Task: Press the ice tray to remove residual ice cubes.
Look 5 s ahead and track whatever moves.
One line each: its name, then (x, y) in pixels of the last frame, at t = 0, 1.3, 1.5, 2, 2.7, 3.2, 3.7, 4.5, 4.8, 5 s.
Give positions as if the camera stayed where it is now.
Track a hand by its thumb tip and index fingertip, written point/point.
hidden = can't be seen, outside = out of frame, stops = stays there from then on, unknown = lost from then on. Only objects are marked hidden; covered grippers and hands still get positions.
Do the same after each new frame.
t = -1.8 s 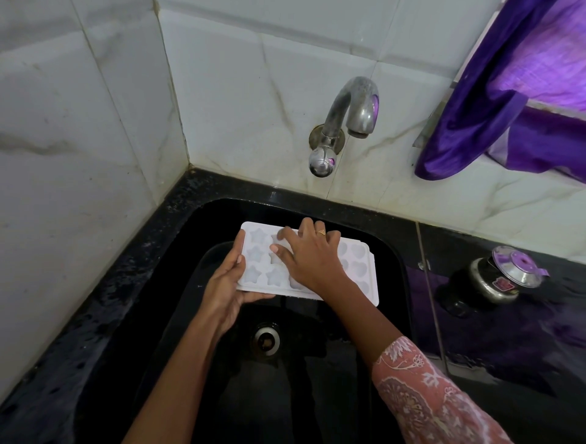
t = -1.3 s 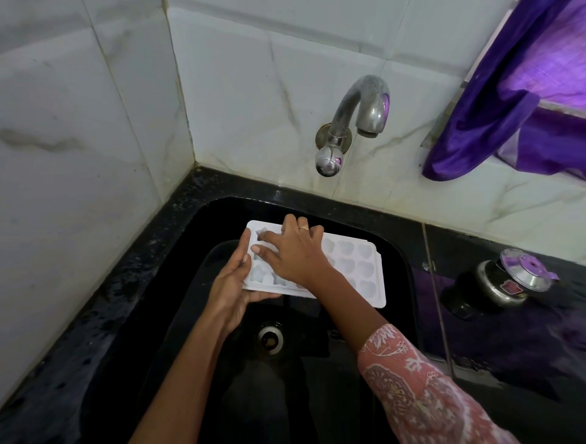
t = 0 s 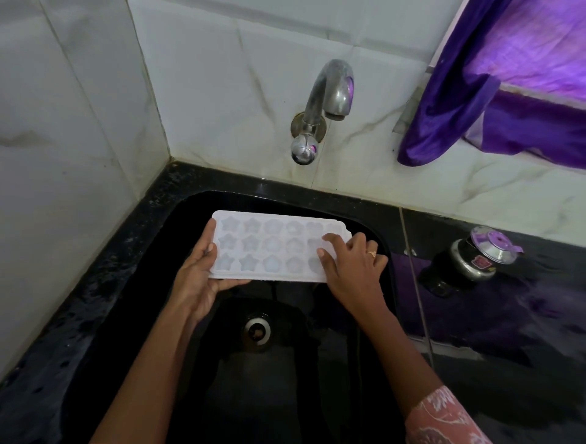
right hand: (321, 247)/(324, 233) (327, 253)/(329, 244) (326, 254)/(328, 244) (327, 250)/(332, 241) (311, 257)/(314, 251) (306, 256)/(310, 242) (294, 254)/(293, 240) stops

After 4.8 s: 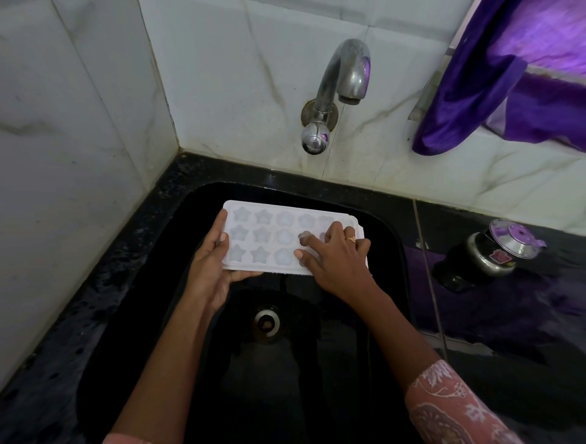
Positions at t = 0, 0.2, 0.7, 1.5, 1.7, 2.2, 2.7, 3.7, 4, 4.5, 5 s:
right hand: (299, 247)/(300, 234) (303, 246)/(305, 236) (286, 245)/(287, 231) (281, 244)/(283, 230) (279, 246)/(282, 232) (275, 239)/(277, 220) (263, 241)/(265, 227) (260, 240)/(263, 226) (240, 242)/(245, 230) (241, 237)/(254, 237) (234, 238)/(240, 232)

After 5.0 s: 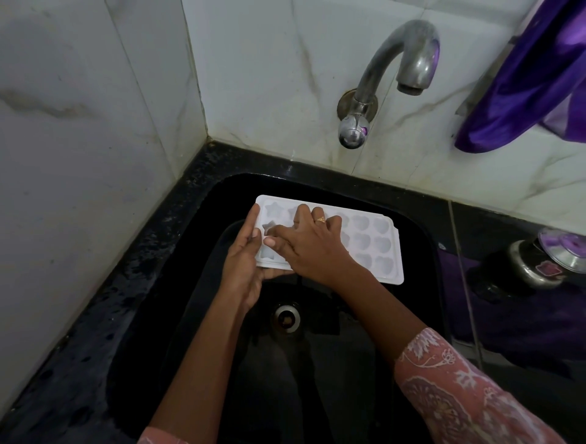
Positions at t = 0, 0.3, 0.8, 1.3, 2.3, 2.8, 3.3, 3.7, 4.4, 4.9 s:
right hand: (266, 233)/(270, 227) (311, 233)/(306, 218) (388, 271)/(382, 263) (384, 271)/(376, 256) (376, 269)/(377, 260) (359, 272)/(356, 250) (361, 269)/(356, 255) (356, 270)/(353, 256) (341, 269)/(337, 252) (340, 267)/(342, 262)

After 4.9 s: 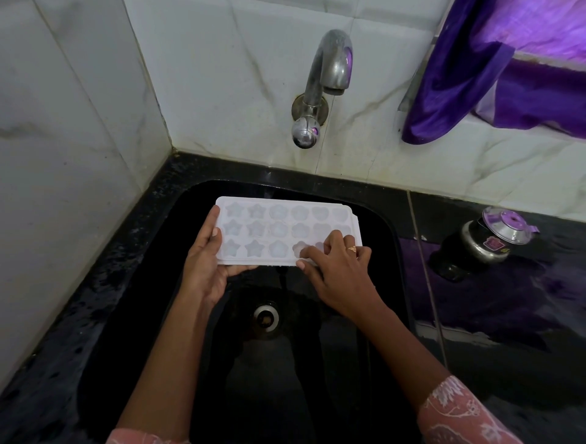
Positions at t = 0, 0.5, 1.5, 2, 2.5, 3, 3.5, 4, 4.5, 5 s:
right hand: (301, 259)/(305, 255) (295, 262)/(295, 245) (275, 267)/(275, 251) (275, 264)/(278, 246) (278, 263)/(279, 250) (257, 262)/(265, 245) (257, 264)/(259, 249) (257, 264)/(263, 251) (254, 260)/(262, 252) (246, 252)/(243, 246)

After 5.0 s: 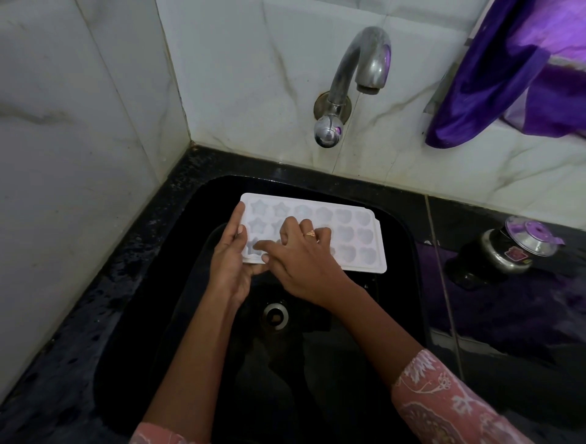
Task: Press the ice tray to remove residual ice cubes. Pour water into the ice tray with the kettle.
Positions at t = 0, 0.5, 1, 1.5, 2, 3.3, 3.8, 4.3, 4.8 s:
white ice cube tray: (312, 233) (313, 232) (316, 236) (308, 238) (315, 239) (330, 262) (407, 295) (495, 338) (507, 340)
left hand: (246, 224)/(245, 202) (244, 225)/(245, 203) (246, 228)/(248, 206) (241, 228)/(236, 211) (246, 237)/(246, 225) (260, 258)/(255, 233) (331, 282)/(326, 258) (417, 320)/(409, 301) (434, 322)/(426, 304)
right hand: (265, 250)/(261, 243) (258, 248)/(260, 248) (254, 251)/(259, 251) (367, 236)/(367, 227) (379, 250)/(387, 237) (391, 282)/(400, 266) (474, 304)/(476, 288) (567, 347)/(555, 330) (576, 346)/(560, 332)

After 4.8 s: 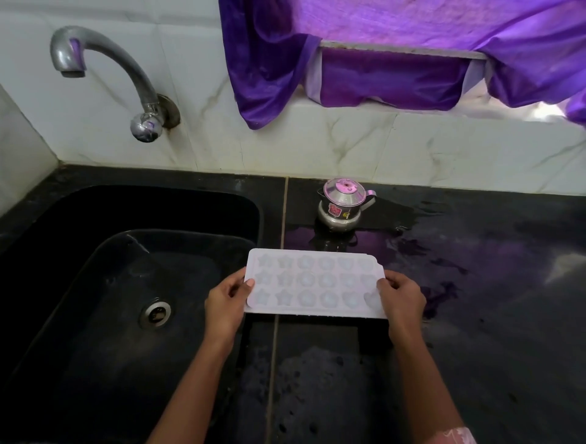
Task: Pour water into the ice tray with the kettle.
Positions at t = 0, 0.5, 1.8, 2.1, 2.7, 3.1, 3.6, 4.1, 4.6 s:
small steel kettle with lid: (342, 204) (342, 204) (354, 206) (377, 223) (420, 261) (420, 266) (415, 265) (415, 268) (403, 261)
left hand: (252, 280)/(251, 267) (301, 221)/(286, 201) (342, 203)/(331, 187) (359, 216)/(354, 199) (301, 289)/(261, 230) (296, 313)/(253, 239) stops
right hand: (385, 281)/(379, 272) (374, 226)/(380, 213) (384, 193)/(386, 191) (417, 205)/(412, 209) (463, 237)/(466, 242) (455, 238)/(460, 245) (442, 237)/(445, 239) (443, 237)/(447, 241) (436, 233)/(440, 238)

